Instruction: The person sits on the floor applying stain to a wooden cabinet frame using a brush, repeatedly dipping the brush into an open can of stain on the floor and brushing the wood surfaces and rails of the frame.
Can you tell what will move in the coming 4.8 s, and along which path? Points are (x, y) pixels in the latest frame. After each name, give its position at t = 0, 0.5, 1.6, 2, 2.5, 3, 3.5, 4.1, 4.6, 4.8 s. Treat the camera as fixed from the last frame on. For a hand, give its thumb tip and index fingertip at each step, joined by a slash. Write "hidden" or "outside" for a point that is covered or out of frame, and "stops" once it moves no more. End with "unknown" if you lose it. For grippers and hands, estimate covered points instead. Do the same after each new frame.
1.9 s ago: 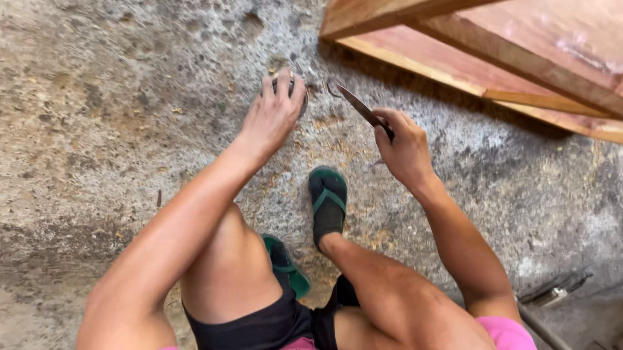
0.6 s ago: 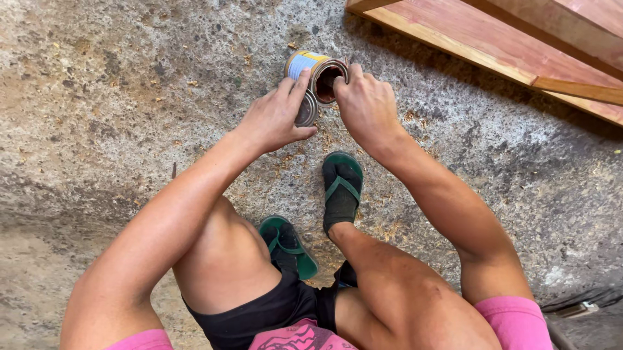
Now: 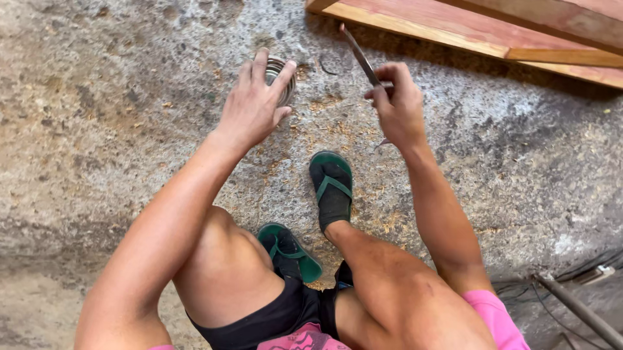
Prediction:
small tin can with yellow label: (278, 82) (246, 94) stops
round metal can lid: (274, 81) (238, 96) stops
knife with dark handle: (368, 70) (341, 38) (325, 46) (321, 46) (329, 50) (327, 45) (339, 46) (355, 32) (350, 31) (353, 27)
left hand: (290, 113)/(293, 61) (258, 115)/(246, 73) (256, 118)/(249, 78) (257, 120)/(249, 81) (257, 120)/(248, 78) (259, 119)/(253, 77) stops
right hand: (374, 86)/(374, 72) (350, 62)/(346, 39) (320, 76)/(326, 46) (319, 76)/(324, 47) (329, 75)/(331, 44) (328, 77)/(330, 46) (351, 67)/(342, 42) (362, 52)/(358, 31) (359, 52)/(351, 28) (362, 48)/(354, 25)

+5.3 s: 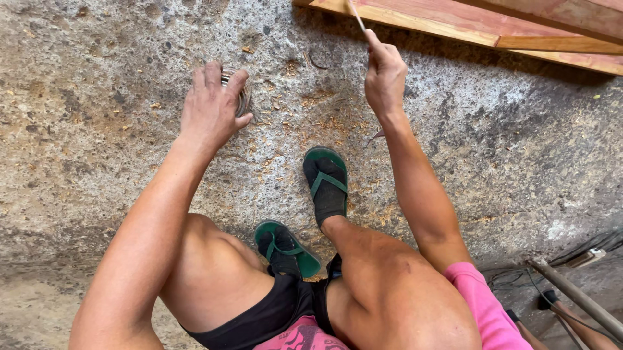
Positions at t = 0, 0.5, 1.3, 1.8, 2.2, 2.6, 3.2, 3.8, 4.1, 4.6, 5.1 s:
small tin can with yellow label: (236, 93) (236, 95) (274, 84) (272, 85) (274, 86) (275, 85) (277, 87) stops
round metal can lid: (228, 91) (229, 94) (269, 84) (268, 86) (270, 87) (271, 87) (273, 89) stops
knife with dark handle: (364, 29) (364, 28) (397, 42) (403, 46) (383, 43) (386, 38) (380, 37) (391, 32) (385, 33) (375, 35) (363, 40)
left hand: (252, 117)/(244, 75) (250, 119)/(244, 74) (272, 103)/(285, 70) (272, 107)/(280, 68) (275, 101)/(283, 67) (269, 109)/(283, 68) (270, 104)/(287, 67) stops
right hand: (371, 48)/(365, 28) (373, 50)/(365, 32) (400, 51)/(401, 34) (398, 62)/(408, 35) (388, 56)/(394, 26) (385, 54)/(387, 25) (384, 52)/(384, 23) (393, 50)/(390, 22) (390, 45)/(383, 15) (383, 50)/(376, 21) (372, 53)/(368, 20)

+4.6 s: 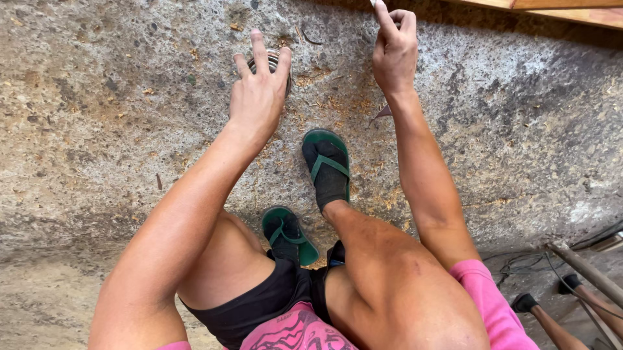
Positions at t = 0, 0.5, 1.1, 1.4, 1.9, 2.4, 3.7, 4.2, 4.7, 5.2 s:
small tin can with yellow label: (271, 68) (272, 71) (273, 69) (280, 79) (280, 76) (296, 79) (273, 71) (257, 87) (264, 87) (266, 87)
round metal can lid: (267, 70) (268, 72) (267, 71) (275, 82) (262, 80) (274, 83) (268, 72) (249, 88) hidden hidden
knife with dark handle: (374, 3) (360, 9) (339, 27) (344, 62) (320, 91) (328, 90) (403, 86) (427, 103) (442, 87) (507, 52)
left hand: (263, 90)/(282, 46) (263, 89)/(282, 47) (278, 99)/(280, 48) (291, 102)/(277, 53) (275, 106)/(267, 49) (288, 107)/(283, 58) (279, 101)/(291, 61) (255, 108)/(265, 80) (268, 105)/(269, 99) (273, 104)/(276, 97)
right hand: (384, 19)/outside (371, 24)/outside (363, 36)/(349, 10) (357, 74)/(349, 54) (349, 110)/(323, 94) (341, 97)/(337, 90) (403, 99)/(408, 84) (424, 114)/(427, 99) (437, 103)/(447, 80) (502, 42)/(510, 12)

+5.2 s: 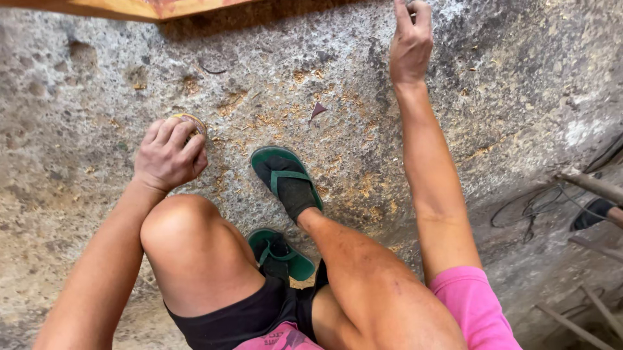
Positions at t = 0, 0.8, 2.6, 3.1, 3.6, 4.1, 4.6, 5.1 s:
knife with dark handle: (411, 10) (405, 10) hidden hidden hidden (339, 24) (360, 25) (364, 28)
right hand: (404, 1)/outside (407, 25)/outside (402, 18)/(398, 23) unknown

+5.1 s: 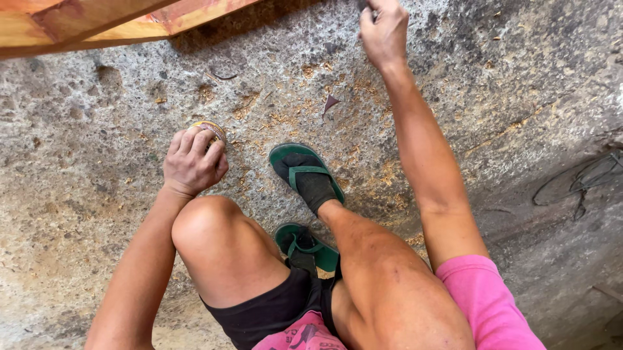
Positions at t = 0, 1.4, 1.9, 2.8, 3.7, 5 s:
small tin can with yellow label: (207, 136) hidden hidden (224, 161) (267, 148) (267, 161)
round metal can lid: hidden hidden hidden (213, 170) (253, 158) (253, 171)
knife with dark handle: (371, 12) (402, 144) (354, 91) outside outside outside
left hand: (223, 149)/(221, 141) (230, 139)/(221, 134) (220, 137)/(212, 123) (234, 177)/(199, 149) (278, 168)/(247, 133) (279, 182)/(248, 145)
right hand: outside (408, 155)/(401, 134) (366, 100)/(356, 87) outside outside unknown

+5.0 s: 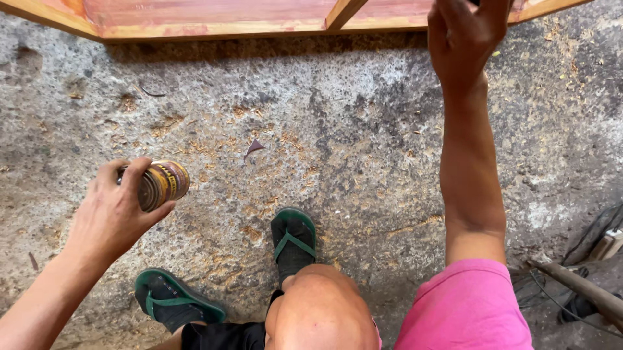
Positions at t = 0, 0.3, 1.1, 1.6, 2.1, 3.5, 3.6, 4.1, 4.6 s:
small tin can with yellow label: (164, 183) (172, 180) (231, 138) (231, 134) (247, 129) (238, 129) stops
round metal can lid: (142, 189) (153, 185) (226, 142) (196, 141) (218, 134) (234, 129) stops
knife with dark handle: outside (458, 3) (306, 169) (294, 143) (264, 129) (398, 35) hidden hidden hidden
left hand: (171, 209)/(146, 160) (182, 205)/(162, 157) (232, 161)/(236, 130) (211, 158)/(208, 119) (240, 153)/(229, 116) (247, 160)/(261, 131) (246, 162)/(260, 132) (243, 162)/(257, 134) (242, 158)/(257, 134)

